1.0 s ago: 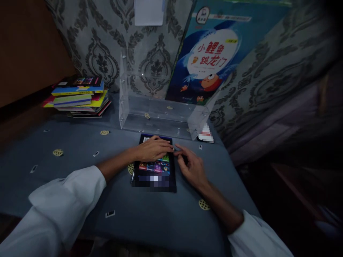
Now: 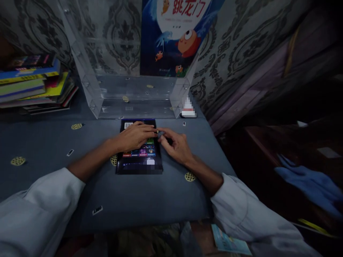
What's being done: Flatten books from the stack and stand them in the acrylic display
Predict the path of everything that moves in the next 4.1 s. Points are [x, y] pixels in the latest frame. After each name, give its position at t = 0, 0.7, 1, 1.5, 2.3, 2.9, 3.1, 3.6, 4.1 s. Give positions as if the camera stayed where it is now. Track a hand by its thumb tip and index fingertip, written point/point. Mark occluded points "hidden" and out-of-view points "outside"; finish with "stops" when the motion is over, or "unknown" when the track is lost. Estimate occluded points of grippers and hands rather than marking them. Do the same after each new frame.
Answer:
left hand: [147, 138]/[158, 138] [150, 148]/[160, 146] [151, 153]/[158, 152] [155, 162]/[160, 158] [156, 181]/[161, 174] [153, 181]/[155, 177] [152, 181]/[156, 176] [124, 176]/[128, 176] [113, 180]/[122, 176]
right hand: [161, 137]/[154, 130] [165, 146]/[155, 142] [165, 146]/[156, 143] [164, 148]/[155, 146] [164, 155]/[154, 154] [167, 168]/[157, 169] stops

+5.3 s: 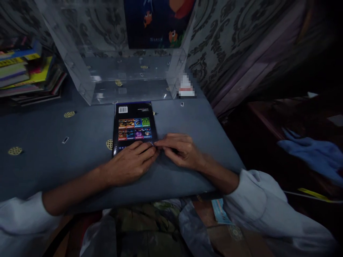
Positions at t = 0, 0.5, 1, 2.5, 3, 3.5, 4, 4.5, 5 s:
left hand: [151, 161]/[159, 154] [116, 165]/[125, 155] [113, 165]/[120, 156] [118, 116]/[122, 110] [118, 114]/[122, 108] [115, 115]/[118, 107] [116, 113]/[120, 107] [118, 113]/[122, 107] [122, 113]/[125, 107]
right hand: [163, 145]/[152, 146] [154, 150]/[143, 150] [117, 148]/[106, 148] [149, 119]/[145, 110] stops

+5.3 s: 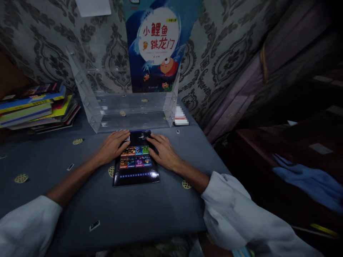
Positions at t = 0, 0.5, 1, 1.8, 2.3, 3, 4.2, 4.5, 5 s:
left hand: [130, 141]/[131, 134] [144, 139]/[147, 134] [148, 140]/[153, 134] [149, 147]/[156, 142] [151, 155]/[157, 148] [150, 148]/[156, 141] [149, 186]/[160, 176] [140, 191]/[151, 180] [111, 193]/[123, 180]
right hand: [148, 148]/[145, 139] [148, 148]/[145, 139] [150, 151]/[146, 142] [153, 157]/[148, 149] [156, 168]/[149, 161] [153, 177]/[148, 167] [154, 176]/[150, 161] [154, 177]/[149, 164] [135, 188]/[125, 177]

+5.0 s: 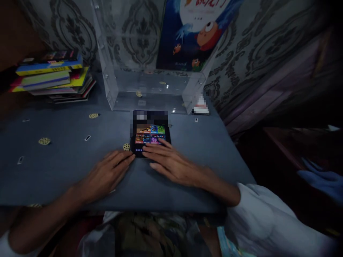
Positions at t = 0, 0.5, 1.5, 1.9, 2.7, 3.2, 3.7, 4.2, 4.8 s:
dark blue glossy book: [151, 133] [151, 133] [151, 133] [154, 144] [158, 144] [160, 127] [163, 134] [155, 145] [155, 145]
left hand: [126, 167]/[139, 157] [126, 166]/[137, 157] [136, 121]/[133, 112] [140, 124]/[139, 123] [141, 134]/[144, 128] [145, 145]/[151, 134] [141, 133]/[149, 125] [132, 136]/[148, 132] [138, 134]/[144, 128]
right hand: [151, 165]/[140, 155] [135, 126]/[130, 118] [163, 134]/[161, 123] [162, 135]/[158, 123] [171, 142]/[164, 136] [173, 129]/[170, 124] [174, 134]/[166, 125] [165, 143]/[155, 136] [169, 142]/[155, 137]

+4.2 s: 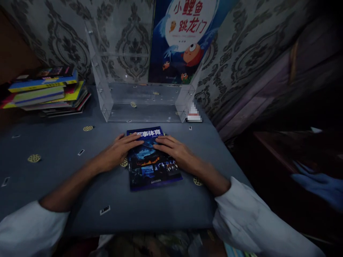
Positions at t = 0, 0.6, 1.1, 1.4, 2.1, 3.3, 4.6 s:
left hand: [127, 148]/[143, 142] [133, 145]/[139, 138] [132, 144]/[135, 137] [132, 144]/[136, 139] [133, 144]/[135, 139] [153, 138]/[160, 131] [163, 145]/[164, 133]
right hand: [161, 153]/[150, 147] [165, 151]/[150, 147] [142, 149]/[130, 139] [135, 145]/[129, 136] [152, 141]/[149, 131] [165, 142]/[157, 134] [174, 152]/[158, 144]

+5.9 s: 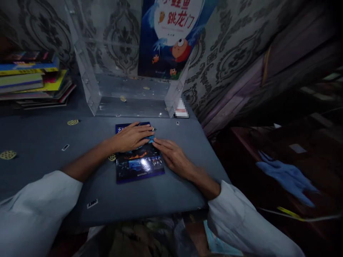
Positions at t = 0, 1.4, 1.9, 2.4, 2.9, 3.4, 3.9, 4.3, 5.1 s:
left hand: [149, 140]/[155, 134] [143, 139]/[149, 135] [145, 148]/[151, 141] [146, 152]/[153, 146] [148, 158]/[156, 153] [149, 164]/[157, 158] [148, 169]/[158, 161] [148, 179]/[158, 166] [153, 191]/[154, 172]
right hand: [161, 152]/[148, 143] [159, 151]/[144, 145] [161, 156]/[146, 151] [160, 159]/[147, 157] [162, 166]/[149, 163] [163, 171]/[150, 168] [163, 174]/[150, 173] stops

